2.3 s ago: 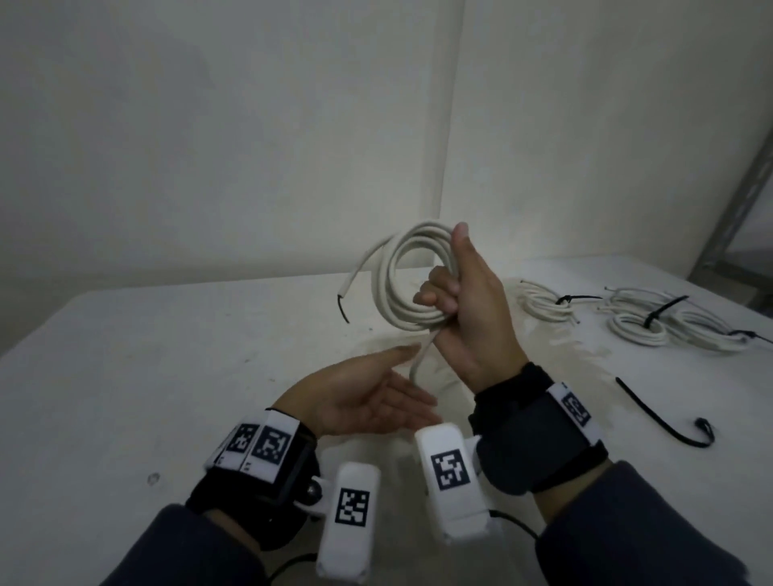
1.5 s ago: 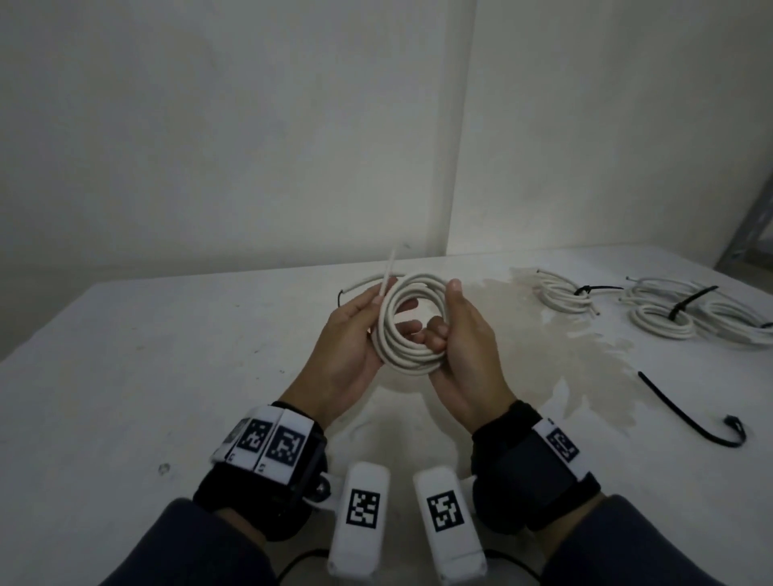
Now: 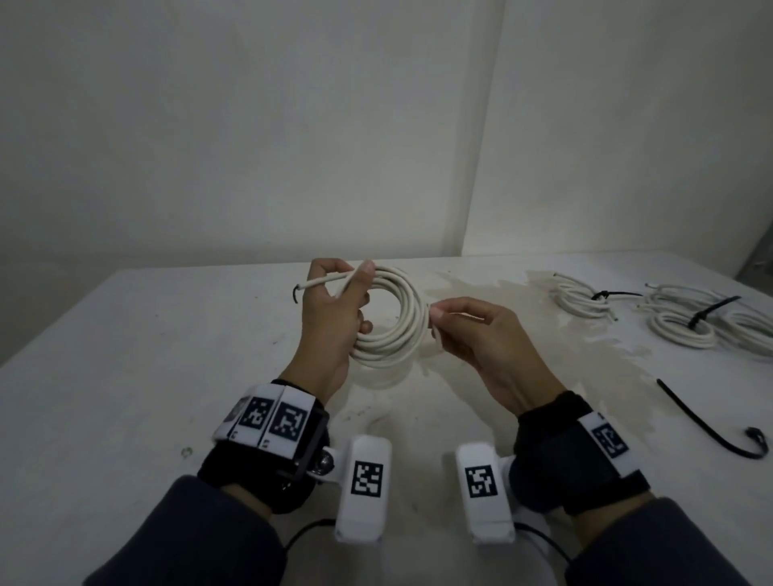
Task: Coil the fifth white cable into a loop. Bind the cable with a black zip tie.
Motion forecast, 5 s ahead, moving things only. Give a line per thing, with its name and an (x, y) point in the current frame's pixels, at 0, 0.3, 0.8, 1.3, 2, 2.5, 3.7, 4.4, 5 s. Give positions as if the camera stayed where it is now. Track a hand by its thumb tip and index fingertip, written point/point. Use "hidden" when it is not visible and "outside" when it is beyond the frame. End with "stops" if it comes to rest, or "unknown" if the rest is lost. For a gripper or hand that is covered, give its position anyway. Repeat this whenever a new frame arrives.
coiled white cable: (388, 315) (398, 318) (412, 333) (438, 324) (438, 341) (430, 339) (418, 366) (450, 385) (426, 379)
black zip tie: (713, 433) (713, 433) (713, 433) (713, 433) (713, 433) (713, 433) (713, 433) (686, 423) (447, 340)
left hand: (368, 262)/(349, 269) (375, 265)/(359, 273) (396, 288)/(399, 285) (408, 299)/(426, 274) (416, 324)/(424, 301) (400, 305)/(409, 300) (407, 305)/(410, 327) (449, 323)/(442, 346) (412, 334)/(413, 350)
right hand: (433, 312)/(430, 312) (438, 326)/(431, 324) (429, 320)/(423, 324) (458, 313)/(449, 315) (449, 328)/(447, 325) (451, 308)/(429, 310) (431, 320)/(431, 349) (662, 417)/(671, 414) (443, 324)/(450, 314)

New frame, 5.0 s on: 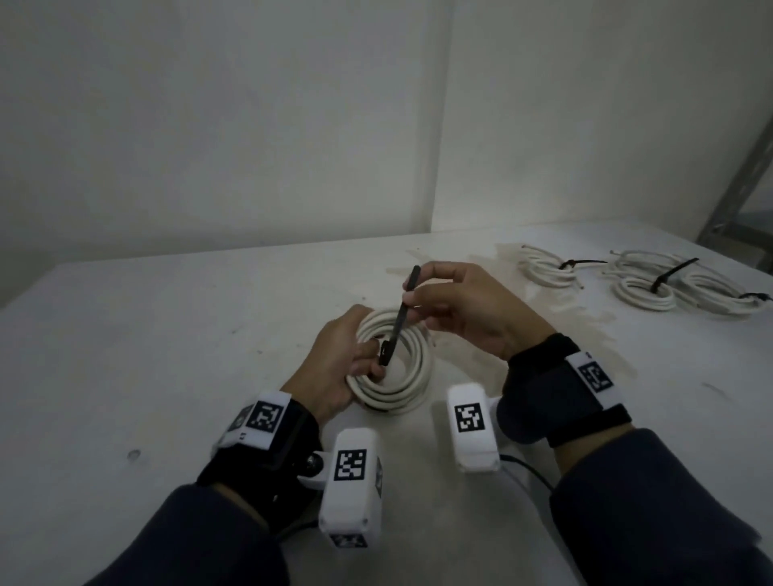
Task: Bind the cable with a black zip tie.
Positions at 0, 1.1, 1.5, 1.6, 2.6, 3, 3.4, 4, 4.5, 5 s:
coiled white cable: (390, 359) (392, 357) (395, 354) (395, 355) (396, 356) (399, 357) (395, 356) (402, 367) (408, 374) (416, 373)
black zip tie: (400, 317) (394, 307) (401, 313) (402, 316) (398, 320) (401, 319) (391, 316) (395, 319) (407, 320) (427, 313)
left hand: (374, 314)/(374, 330) (377, 305)/(396, 317) (375, 297)/(397, 308) (375, 297)/(398, 306) (377, 297)/(392, 315) (385, 296)/(404, 313) (377, 294)/(395, 312) (389, 295)/(399, 323) (403, 301)/(416, 324) (417, 297)/(426, 316)
right hand: (403, 301)/(409, 290) (402, 290)/(406, 282) (404, 282)/(397, 270) (406, 282)/(397, 275) (399, 295)/(388, 286) (402, 290)/(396, 289) (392, 316)/(387, 283) (396, 322)/(400, 310) (406, 304)/(405, 280) (415, 287)/(419, 284)

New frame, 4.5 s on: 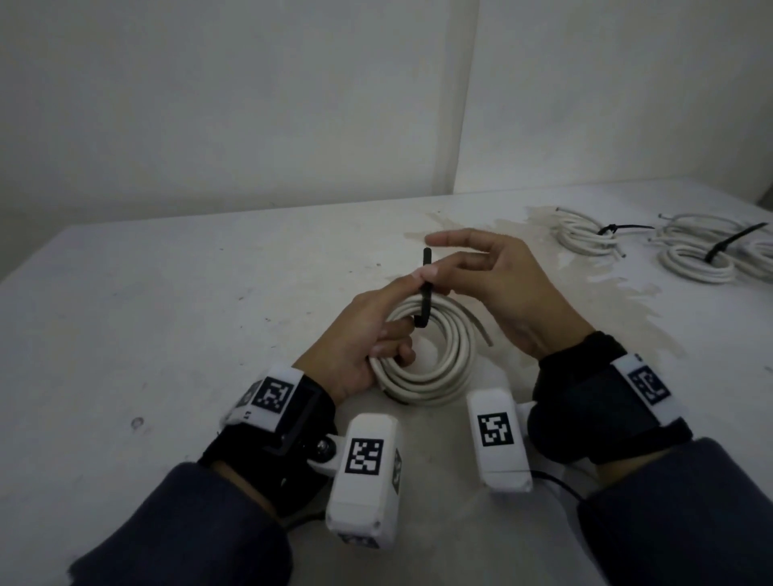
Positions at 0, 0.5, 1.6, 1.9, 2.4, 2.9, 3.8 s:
coiled white cable: (425, 348) (434, 348) (407, 337) (403, 332) (412, 325) (409, 327) (434, 350)
black zip tie: (425, 289) (442, 281) (396, 268) (385, 264) (386, 258) (393, 258) (444, 270)
left hand: (422, 267)/(435, 293) (437, 263)/(447, 284) (392, 266)/(403, 284) (384, 262)/(391, 280) (383, 260)/(389, 278) (390, 265)/(397, 273) (445, 278)/(420, 301)
right hand: (425, 271)/(424, 243) (435, 251)/(440, 248) (449, 312)/(438, 299) (441, 314)/(436, 315) (446, 321)/(433, 308) (455, 334)/(445, 306) (440, 252)/(437, 259)

